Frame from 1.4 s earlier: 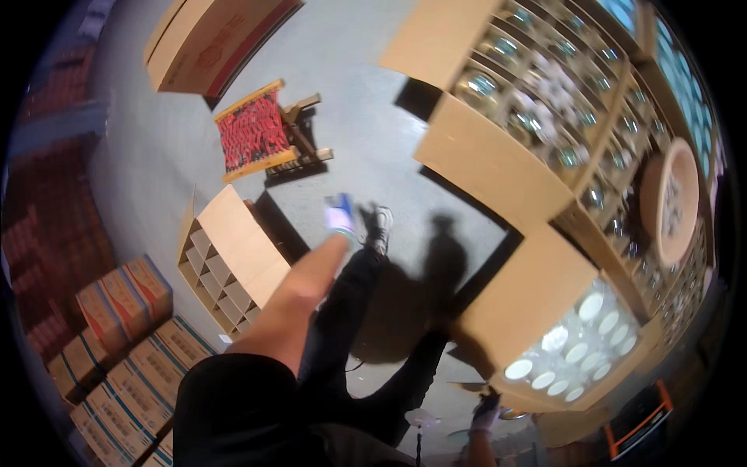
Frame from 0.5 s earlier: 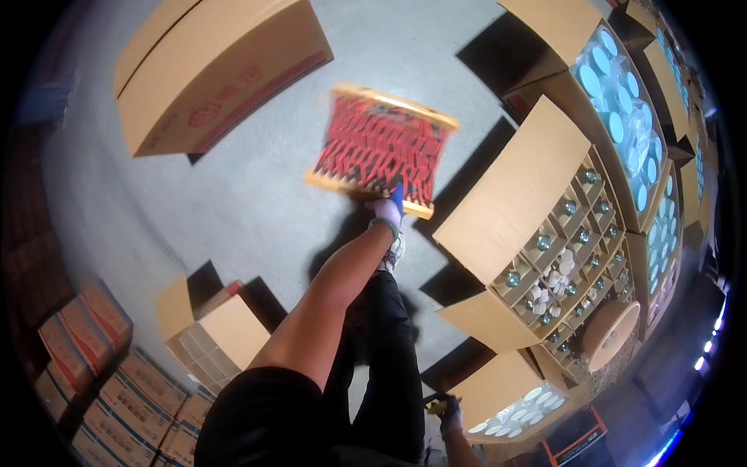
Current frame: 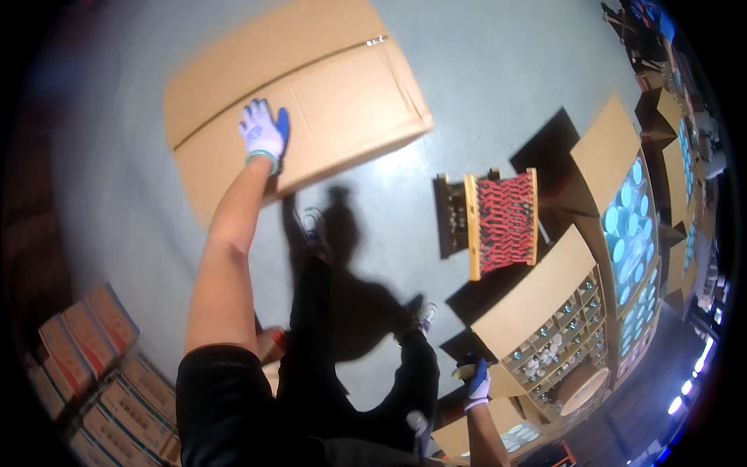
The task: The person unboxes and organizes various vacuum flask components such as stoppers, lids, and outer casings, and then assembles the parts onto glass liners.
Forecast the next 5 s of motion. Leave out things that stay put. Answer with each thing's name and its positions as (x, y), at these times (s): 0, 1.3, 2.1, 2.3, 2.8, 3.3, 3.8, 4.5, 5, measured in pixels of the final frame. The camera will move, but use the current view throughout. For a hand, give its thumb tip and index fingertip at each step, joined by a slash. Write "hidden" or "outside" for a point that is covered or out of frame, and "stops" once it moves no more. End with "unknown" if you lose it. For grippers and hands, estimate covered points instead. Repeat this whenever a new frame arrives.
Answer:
large cardboard box of teal flask casings: (298, 105) (339, 177) (315, 171) (303, 145) (308, 138) (313, 144) (329, 171) (331, 184) (334, 163)
left hand: (298, 110)/(280, 98) (288, 290)/(307, 281) (266, 150)/(270, 136) (234, 174)/(232, 165) (175, 175)/(152, 157) (129, 169)/(114, 153) (111, 187)/(115, 192) (174, 105)/(178, 88) (204, 60)/(199, 55)
right hand: (483, 361)/(469, 356) (373, 278)/(368, 275) (333, 113)/(326, 110) (354, 77)/(351, 77) (384, 41)/(373, 37) (502, 73)/(512, 68) (452, 106)/(445, 103) (458, 121)/(460, 108) (434, 110)/(442, 85)

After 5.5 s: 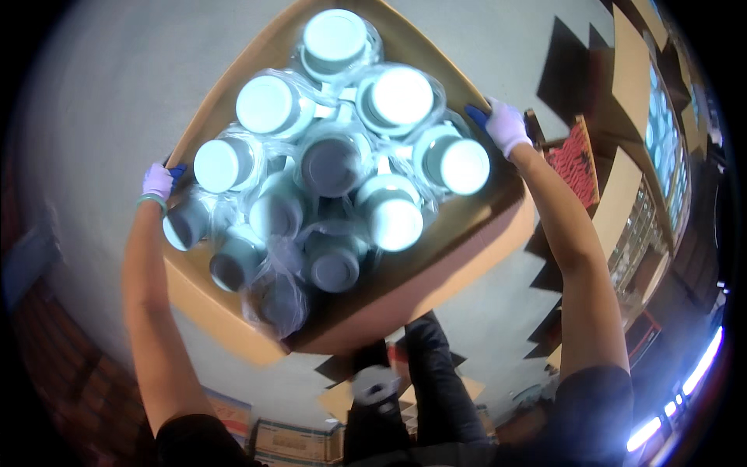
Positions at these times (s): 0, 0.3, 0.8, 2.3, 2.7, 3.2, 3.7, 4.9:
large cardboard box of teal flask casings: (336, 181) (341, 184) (417, 285) (520, 301) (518, 297) (529, 298) stops
cardboard box of white flask casings: (596, 345) (596, 345) (596, 345) (596, 345) (596, 345) (596, 345) (591, 350) (578, 340)
left hand: (178, 171)/(168, 166) (188, 150)/(184, 144) (225, 247)/(265, 205) (561, 242)/(563, 231) (560, 242)/(563, 231) (552, 239)/(554, 233) (554, 246)/(557, 238) (559, 256)/(559, 249)
right hand: (464, 108)/(473, 103) (486, 194)/(491, 184) (486, 404)/(508, 394) (534, 368)/(532, 367) (512, 356)/(504, 356) (565, 356)/(565, 357) (572, 338)/(572, 341) (548, 321)/(562, 309)

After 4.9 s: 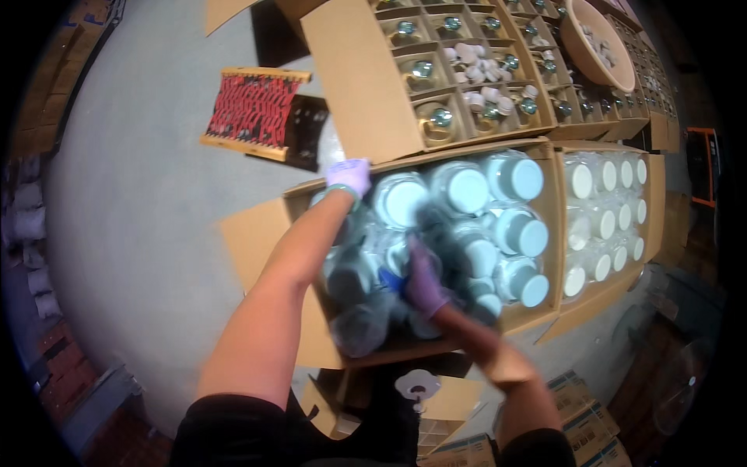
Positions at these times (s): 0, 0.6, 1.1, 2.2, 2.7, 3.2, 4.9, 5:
folding stool with red woven seat: (253, 111) (253, 117) (196, 160) (209, 103) (221, 77) (221, 77) hidden hidden
large cardboard box of teal flask casings: (426, 245) (438, 269) stops
left hand: (363, 172)/(365, 164) (251, 135)/(257, 137) (186, 183)/(177, 165) (229, 107)/(242, 102) (287, 4)/outside (274, 11)/(265, 9) outside outside
right hand: (382, 268)/(408, 230) (313, 279)/(333, 266) (316, 281)/(335, 271) (358, 220)/(371, 245) (352, 211)/(364, 229) (341, 208)/(351, 231) (391, 191)/(403, 204) (392, 192)/(403, 204)

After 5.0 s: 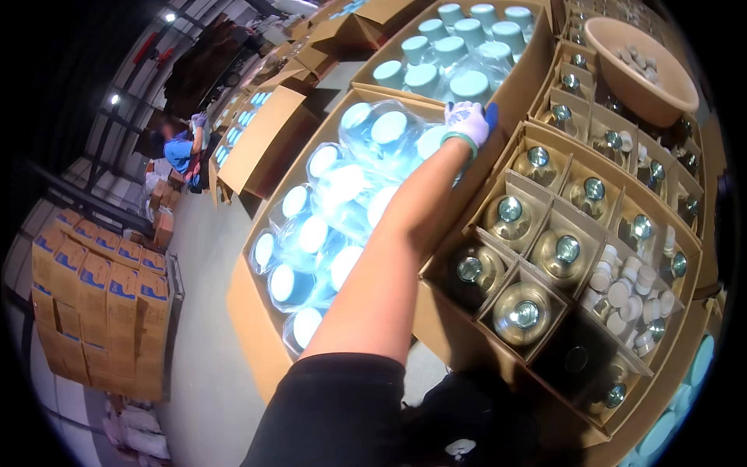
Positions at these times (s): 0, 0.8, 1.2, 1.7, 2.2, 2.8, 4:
left hand: (493, 108)/(481, 112) (628, 443)/(647, 420) unknown
right hand: (578, 442)/(592, 442) (590, 457)/(605, 447) (592, 457)/(607, 446) unknown

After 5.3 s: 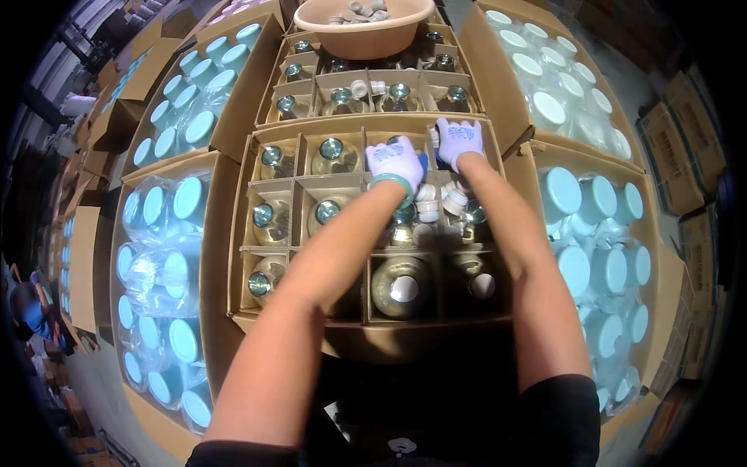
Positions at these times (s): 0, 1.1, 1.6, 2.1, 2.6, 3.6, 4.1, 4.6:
white flask stopper: hidden hidden hidden hidden (381, 213) (278, 148) (269, 155) (269, 155)
left hand: (428, 156)/(405, 151) (333, 134)/(332, 131) (339, 137)/(332, 123) (341, 144)/(340, 126) (379, 209)/(383, 192) (267, 138)/(261, 139) (396, 184)/(393, 176) (462, 198)/(463, 180)
right hand: (442, 136)/(445, 127) (398, 160)/(413, 147) (412, 185)/(418, 168) (391, 214)/(386, 188) (396, 183)/(401, 184) (303, 216)/(306, 197) (435, 219)/(426, 194) (475, 209)/(481, 180)

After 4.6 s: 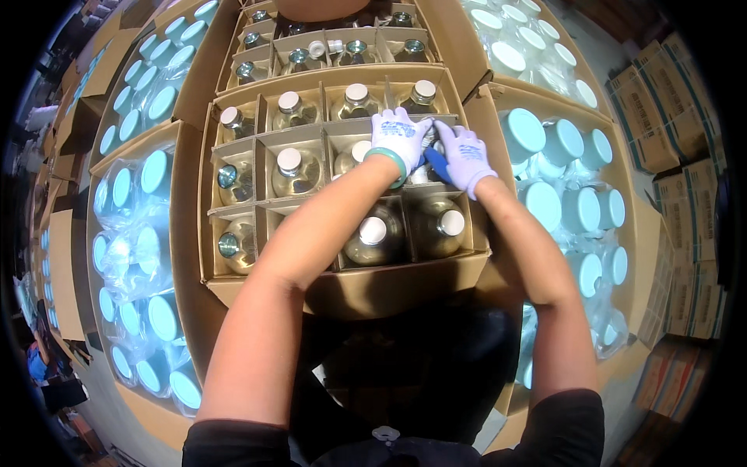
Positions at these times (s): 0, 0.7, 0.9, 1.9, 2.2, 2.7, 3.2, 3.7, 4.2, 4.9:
white flask stopper: (418, 149) (217, 243) (225, 244) (226, 246) (224, 245) (224, 245) (224, 245) (224, 245) (224, 245) hidden
white flask stopper: hidden (416, 121) (307, 229) (289, 238) stops
white flask stopper: hidden (341, 182) (341, 182) (341, 182) (341, 182) (346, 151) (236, 167) (227, 167) (228, 167) (235, 163)
white flask stopper: hidden (379, 140) (379, 140) (379, 140) (379, 140) (379, 140) (377, 136) (374, 121) hidden hidden
white flask stopper: hidden hidden hidden hidden hidden hidden hidden hidden (411, 135) (376, 1)
left hand: (422, 141)/(422, 124) (225, 251)/(211, 249) (225, 245)/(225, 253) (228, 231)/(233, 248) (239, 216)/(230, 209) (331, 158)/(311, 137) (246, 162)/(244, 157) (237, 163)/(239, 160) (236, 159)/(237, 158) (246, 154)/(246, 155)
right hand: (436, 150)/(440, 123) (399, 136)/(417, 114) (314, 228)/(298, 213) (388, 162)/(406, 141) (386, 178)/(396, 154) (429, 133)/(431, 116) (386, 134)/(384, 128) (378, 121)/(387, 115) (425, 141)/(427, 133) (386, 19)/(402, 27)

